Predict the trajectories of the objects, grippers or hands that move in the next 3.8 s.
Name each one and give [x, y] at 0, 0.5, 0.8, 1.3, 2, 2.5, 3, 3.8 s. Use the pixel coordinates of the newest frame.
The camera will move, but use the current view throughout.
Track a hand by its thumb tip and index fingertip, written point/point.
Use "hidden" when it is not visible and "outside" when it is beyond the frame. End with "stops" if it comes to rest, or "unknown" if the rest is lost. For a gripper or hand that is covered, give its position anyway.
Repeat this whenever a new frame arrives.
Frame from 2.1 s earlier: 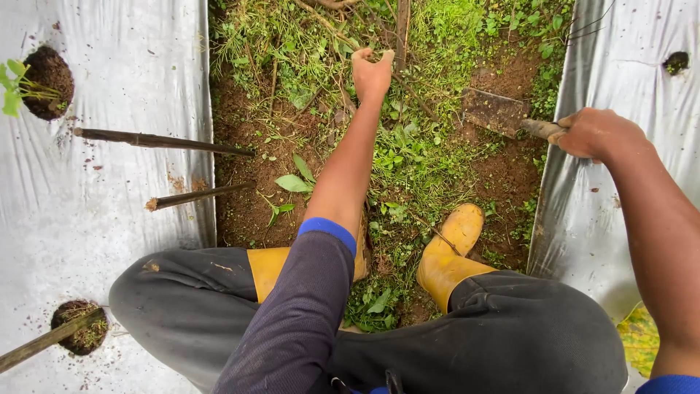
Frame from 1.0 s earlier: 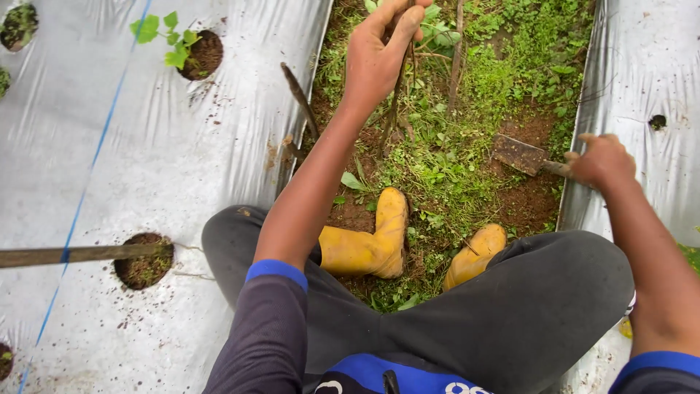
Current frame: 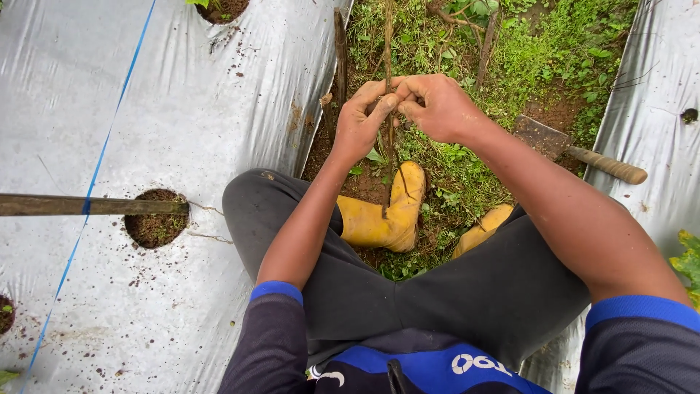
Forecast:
thin branch with crooked tapered tip: [388, 33] [332, 36] [320, 44] [314, 42] outside [228, 37] [220, 69] outside
left hand: [394, 97]/[402, 78] [354, 81]/[361, 60] [341, 84]/[345, 59] [335, 86]/[345, 65] [318, 95]/[340, 81] [316, 97]/[325, 77] [336, 100]/[340, 73] [342, 101]/[343, 91]
right hand: [406, 108]/[405, 115] [385, 131]/[378, 130] [373, 132]/[371, 138] [365, 134]/[370, 142] [384, 125]/[384, 135] [381, 145]/[379, 130] [420, 111]/[414, 121] [516, 27]/[503, 36]

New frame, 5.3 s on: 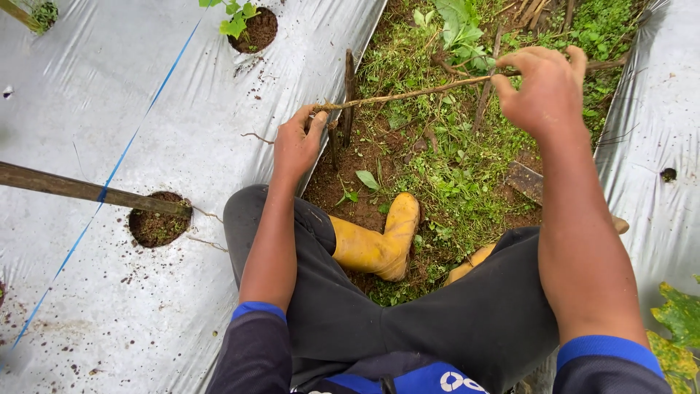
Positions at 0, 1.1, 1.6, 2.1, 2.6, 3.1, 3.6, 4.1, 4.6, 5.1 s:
thin branch with crooked tapered tip: [410, 94] [496, 122] [493, 135] [495, 145] [498, 136] [485, 133] [381, 147] [369, 153] [510, 134] [485, 151]
left hand: [323, 113]/[324, 110] [371, 165]/[360, 177] [362, 171]/[370, 201] [356, 152]/[373, 176] [373, 133]/[376, 127] [357, 140]/[367, 155] [352, 135]/[372, 137] [345, 133]/[367, 149] [396, 168]/[392, 173] [374, 141]/[379, 155]
right hand: [491, 82]/[497, 64] [395, 151]/[399, 149] [401, 162]/[395, 170] [397, 150]/[395, 162] [407, 132]/[411, 143] [396, 144]/[402, 155] [388, 143]/[395, 163] [379, 152]/[386, 178] [418, 157]/[431, 168] [402, 143]/[413, 151]

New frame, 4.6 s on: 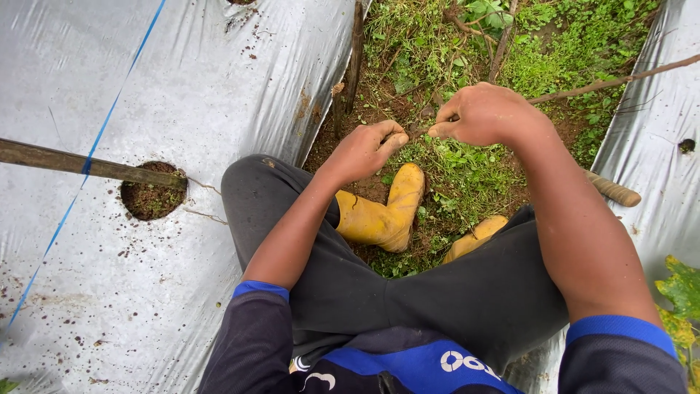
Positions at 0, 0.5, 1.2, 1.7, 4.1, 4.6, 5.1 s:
thin branch with crooked tapered tip: [536, 100] [504, 119] [512, 93] [453, 98] [360, 52] [445, 94] [424, 65]
left hand: [406, 137]/[401, 143] [383, 106]/[387, 122] [377, 102]/[385, 125] [402, 140]/[391, 109] [340, 96]/[355, 117] [399, 122]/[390, 137] [369, 97]/[350, 77]
right hand: [431, 125]/[444, 137] [415, 109]/[425, 118] [408, 103]/[418, 101] [450, 102]/[457, 94] unknown

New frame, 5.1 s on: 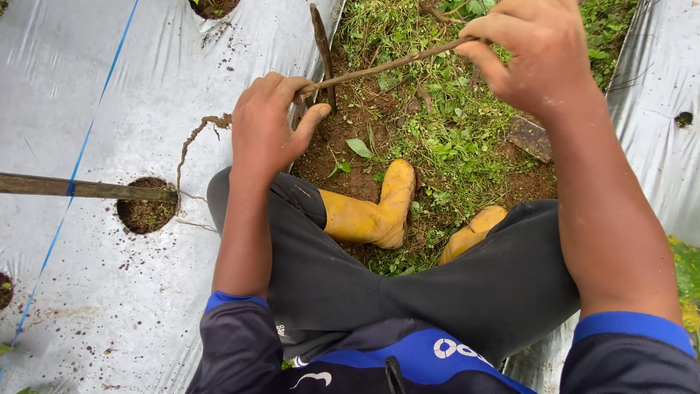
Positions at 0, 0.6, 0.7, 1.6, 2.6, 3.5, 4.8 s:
thin branch with crooked tapered tip: [377, 69] [361, 85] [359, 80] [124, 91] [268, 75] [283, 91] [290, 92]
short broken-off stick: hidden hidden hidden [405, 69] [307, 58] [305, 74] [309, 76]
left hand: [327, 105]/[307, 87] [356, 97]/[330, 121] [354, 93]/[330, 118] [149, 66]/[167, 69] [284, 68]/[282, 78] [305, 90]/[305, 82] [307, 90]/[306, 85]
right hand: [458, 39]/[467, 37] [388, 77]/[404, 59] [385, 70]/[401, 56] [408, 32]/[402, 28] [314, 49]/[311, 41] [314, 45]/[311, 41] [318, 44]/[316, 42]

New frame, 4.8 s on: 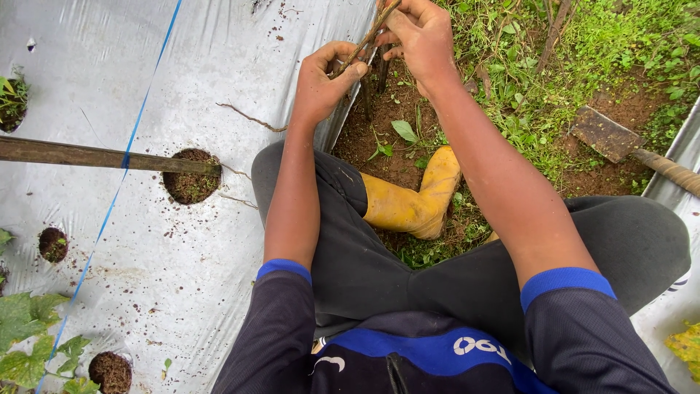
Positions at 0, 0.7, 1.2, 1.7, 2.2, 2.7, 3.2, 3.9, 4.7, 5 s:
thin branch with crooked tapered tip: [345, 66] [336, 39] [314, 41] [212, 179] [245, 200] [274, 168] [393, 123] [344, 117] [351, 99] [349, 99]
left hand: [364, 65]/[362, 58] [328, 40]/[339, 42] [304, 49]/[321, 43] [183, 192]/[203, 170] [152, 209]/[184, 183] [214, 153]/[274, 151] [384, 123]/[397, 98] [334, 128]/[335, 145] [350, 109]/[344, 117] [348, 107]/[343, 125]
right hand: [382, 11]/[379, 10] outside/[396, 5] [459, 8]/[449, 13] [432, 31]/[410, 39] [312, 199]/[307, 213] [342, 202]/[336, 217] [381, 151]/[372, 143] [427, 49]/[431, 42] [408, 52]/[401, 46] [407, 49]/[405, 39]

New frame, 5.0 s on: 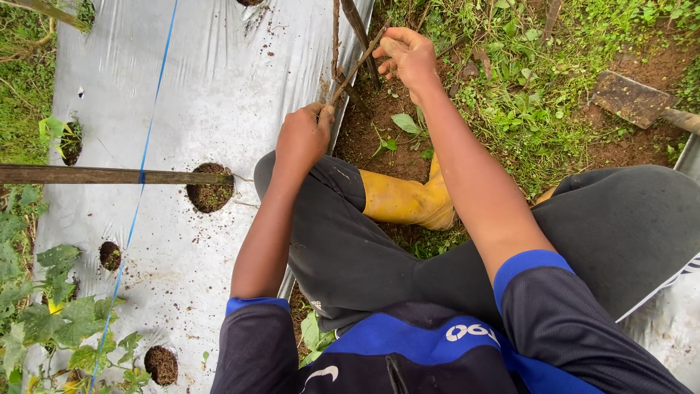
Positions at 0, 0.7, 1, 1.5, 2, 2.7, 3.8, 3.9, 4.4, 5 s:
thin branch with crooked tapered tip: [334, 100] [325, 112] [323, 113] [322, 110] [320, 107] [322, 108] [321, 109] [321, 109] [321, 109] [326, 132]
left hand: [330, 108]/[330, 125] [324, 122]/[320, 132] [323, 123]/[316, 130] [320, 120]/[311, 132] [317, 116]/[311, 131] [322, 117]/[310, 130] [319, 118]/[309, 130] [319, 118]/[309, 131] [320, 117]/[309, 131] [321, 141]/[311, 153]
right hand: [384, 44]/[382, 35] [382, 58]/[379, 26] [379, 60]/[376, 28] [378, 63]/[373, 31] [379, 63]/[373, 31] [381, 67]/[373, 35] [378, 68]/[373, 34] [379, 68]/[373, 35] [378, 67]/[373, 33] [359, 106]/[355, 102]

